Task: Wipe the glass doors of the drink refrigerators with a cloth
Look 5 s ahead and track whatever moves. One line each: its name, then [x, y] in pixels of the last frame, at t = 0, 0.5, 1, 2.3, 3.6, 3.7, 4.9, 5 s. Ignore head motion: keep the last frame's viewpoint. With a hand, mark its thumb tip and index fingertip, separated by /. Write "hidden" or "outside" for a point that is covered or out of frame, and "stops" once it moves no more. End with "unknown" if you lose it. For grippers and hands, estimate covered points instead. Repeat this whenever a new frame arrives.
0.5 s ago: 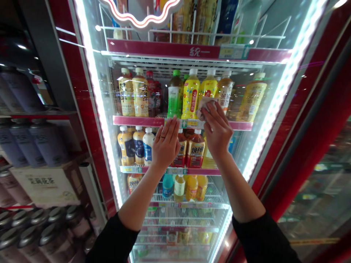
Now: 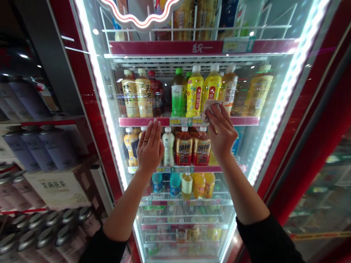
small white cleaning cloth: [209, 110] [201, 113] [194, 121] [173, 118] [147, 112] [138, 111] [128, 113] [117, 123]
left hand: [158, 141]/[160, 124] [159, 141]/[159, 125] [159, 141]/[158, 125] [136, 145]/[130, 130] [136, 146]/[140, 130] [135, 146]/[138, 129] [113, 145]/[110, 125] [111, 145]/[104, 123]
right hand: [211, 120]/[204, 109] [205, 124]/[196, 113] [198, 131]/[189, 122] [179, 130]/[167, 118] [152, 123]/[141, 111] [145, 124]/[131, 110] [137, 126]/[116, 112] [130, 134]/[105, 123]

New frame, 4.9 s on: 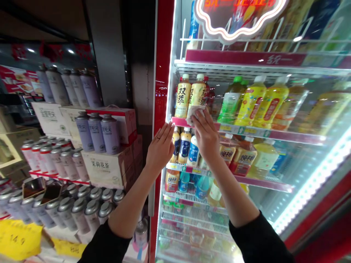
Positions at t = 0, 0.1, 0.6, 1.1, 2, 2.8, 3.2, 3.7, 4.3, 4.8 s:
small white cleaning cloth: [194, 114] [181, 122] [183, 109] [185, 105] [169, 118] [157, 120] [165, 112] [173, 122] [171, 128] [180, 118]
left hand: [169, 141]/[176, 123] [167, 140]/[171, 120] [164, 139]/[165, 119] [159, 137]/[153, 118] [158, 153]/[153, 139] [158, 156]/[155, 143] [159, 156]/[155, 143] [158, 156]/[157, 143] stops
right hand: [196, 127]/[189, 112] [187, 133]/[176, 121] [186, 119]/[176, 107] [187, 116]/[176, 104] [173, 128]/[160, 120] [161, 130]/[151, 123] [169, 123]/[160, 114] [176, 134]/[168, 123] [175, 137]/[165, 128] [184, 129]/[175, 117]

